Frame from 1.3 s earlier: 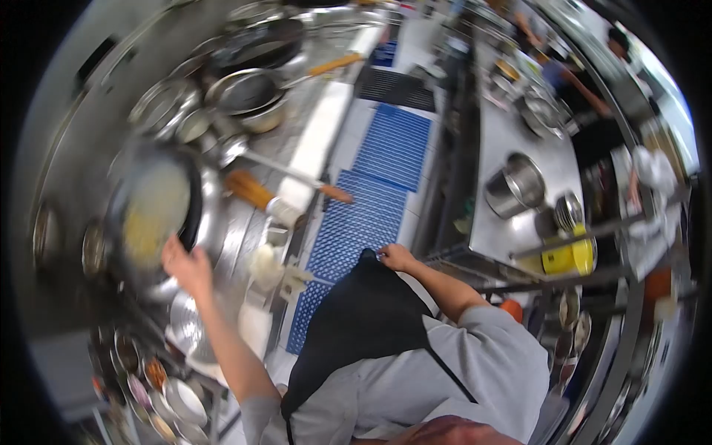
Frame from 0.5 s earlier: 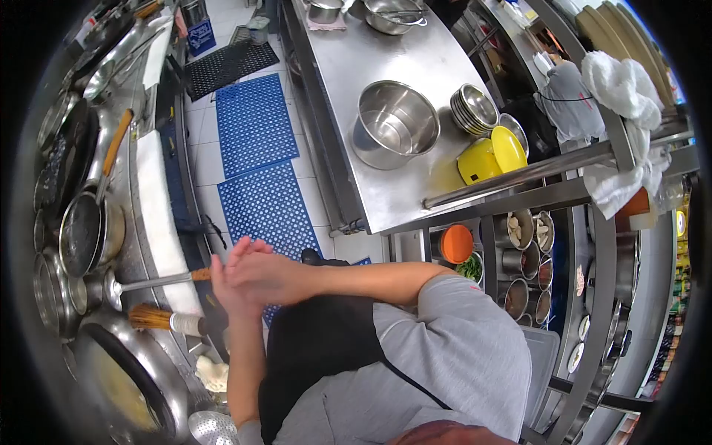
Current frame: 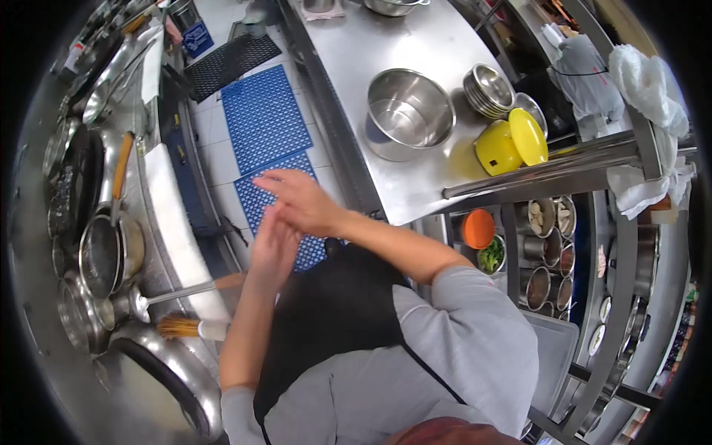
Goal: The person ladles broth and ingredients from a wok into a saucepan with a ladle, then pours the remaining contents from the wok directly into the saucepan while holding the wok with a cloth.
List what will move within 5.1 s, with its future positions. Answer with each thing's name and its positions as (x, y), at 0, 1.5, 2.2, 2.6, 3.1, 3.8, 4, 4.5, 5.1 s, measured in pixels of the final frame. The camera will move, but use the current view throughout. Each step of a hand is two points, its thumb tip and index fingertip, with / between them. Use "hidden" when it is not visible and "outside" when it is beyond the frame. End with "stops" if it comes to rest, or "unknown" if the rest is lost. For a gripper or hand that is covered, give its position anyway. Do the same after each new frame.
left hand: (266, 209)/(294, 194) (278, 299)/(280, 300) (300, 308)/(301, 315) (313, 362)/(311, 361) (320, 358)/(321, 356) (343, 374)/(342, 372) (348, 373)/(346, 371) (339, 364)/(340, 363) (334, 365)/(333, 362)
right hand: (276, 211)/(262, 183) (333, 206)/(335, 200) (332, 210)/(335, 203) (334, 200)/(339, 194) (336, 205)/(342, 193) (339, 203)/(346, 193) (339, 200)/(345, 190) (339, 210)/(349, 193) (337, 209)/(346, 194)

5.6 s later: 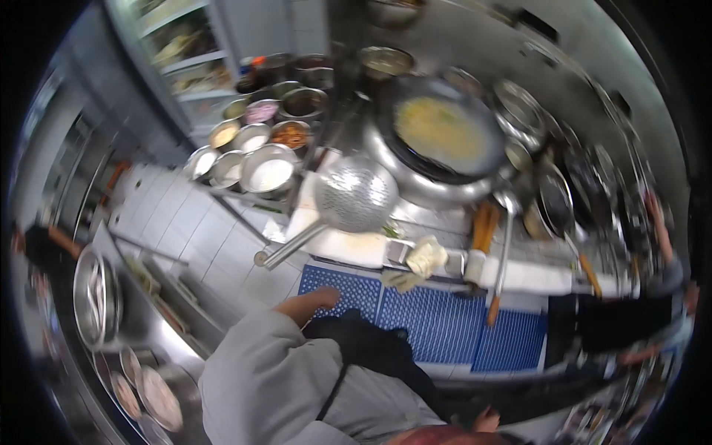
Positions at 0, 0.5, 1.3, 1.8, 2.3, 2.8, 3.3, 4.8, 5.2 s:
deep stainless steel pot: outside outside outside (524, 436) (505, 314) (387, 211) (358, 187) stops
long steel ladle with wooden handle: (504, 256) (504, 256) (504, 256) (504, 256) (504, 256) (504, 256) (504, 256) (511, 242) (528, 223)
left hand: (331, 302)/(331, 300) (329, 306)/(330, 304) (344, 307)/(347, 303) (384, 324)/(387, 324) (456, 329)/(467, 304) (361, 247)/(356, 236) (341, 213)/(345, 208) (461, 173)/(453, 172) (463, 173)/(455, 173)
right hand: (488, 406)/(490, 412) (492, 406)/(490, 413) outside (499, 439)/(500, 436) (484, 346)/(486, 341) (435, 312)/(468, 287) (432, 334)/(426, 341) (501, 293)/(506, 287) (511, 276)/(514, 271)

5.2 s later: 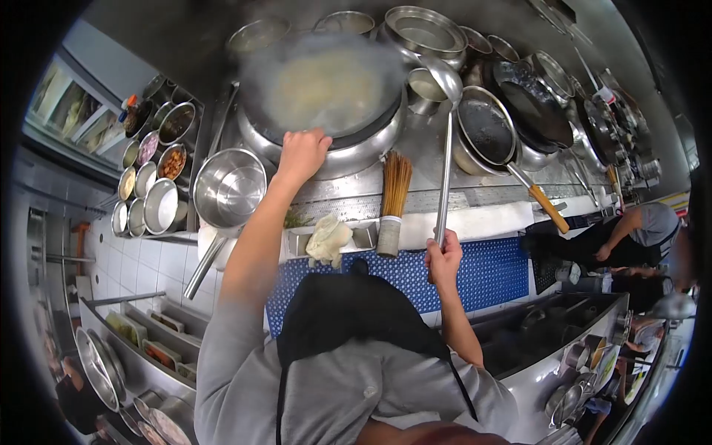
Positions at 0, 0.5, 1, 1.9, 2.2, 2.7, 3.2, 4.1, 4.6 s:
long steel ladle with wooden handle: (446, 167) (418, 140) (381, 135) (368, 94) (359, 90) (374, 105) (387, 93) (355, 109) (343, 133)
left hand: (328, 140)/(321, 144) (316, 181)/(316, 170) (298, 303)/(304, 298) (274, 311)/(272, 313) (274, 309)/(280, 311) (276, 305)/(278, 307) (278, 308)/(280, 308) (273, 306)/(275, 305) (275, 313)/(277, 314)
right hand: (430, 240)/(435, 232) (417, 204)/(414, 198) (389, 205)/(384, 198) (372, 142)/(372, 141) (379, 121)/(382, 116) (403, 144)/(399, 128) (405, 129)/(408, 107) (370, 152)/(369, 143) (360, 171)/(353, 152)

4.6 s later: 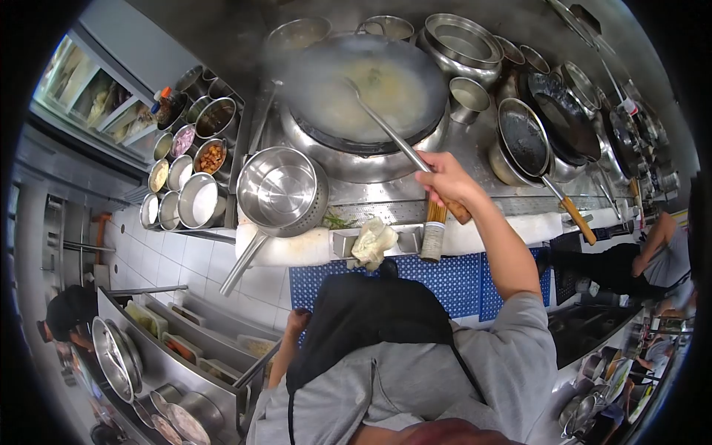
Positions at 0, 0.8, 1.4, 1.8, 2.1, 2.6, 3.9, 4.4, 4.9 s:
long steel ladle with wooden handle: (396, 138) (450, 158) (445, 163) (427, 173) (477, 178) (499, 149) (483, 178) (467, 215) (454, 214)
left hand: (309, 313)/(310, 314) (311, 301)/(310, 302) (310, 303)/(309, 305) (310, 303)/(310, 305) (312, 297)/(313, 300) (313, 295)/(313, 296) (301, 306)/(302, 306) (291, 330)/(292, 327) (297, 328)/(299, 326)
right hand: (418, 177)/(409, 158) (473, 209)/(470, 189) (475, 206)/(469, 202) (465, 215)/(441, 205) (497, 229)/(481, 210) (496, 194)/(505, 176) (501, 197)/(485, 190) (453, 250)/(468, 236) (423, 331)/(427, 330)

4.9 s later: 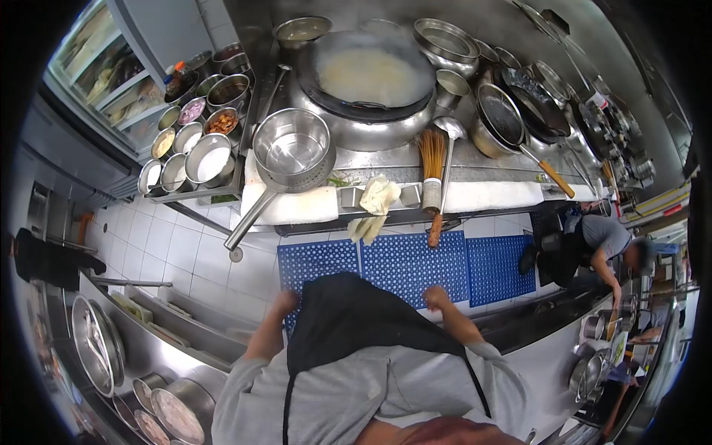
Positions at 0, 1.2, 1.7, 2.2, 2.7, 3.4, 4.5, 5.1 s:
left hand: (297, 301)/(299, 300) (279, 316)/(279, 314) (292, 299)/(295, 296) (287, 303)/(290, 302) (312, 286)/(316, 286) (307, 310)/(303, 312) (285, 302)/(287, 301) (289, 310)/(291, 305)
right hand: (424, 300)/(427, 300) (399, 279)/(399, 280) (394, 277)/(395, 278) (397, 290)/(401, 289) (398, 288)/(399, 287) (393, 286)/(398, 286) stops

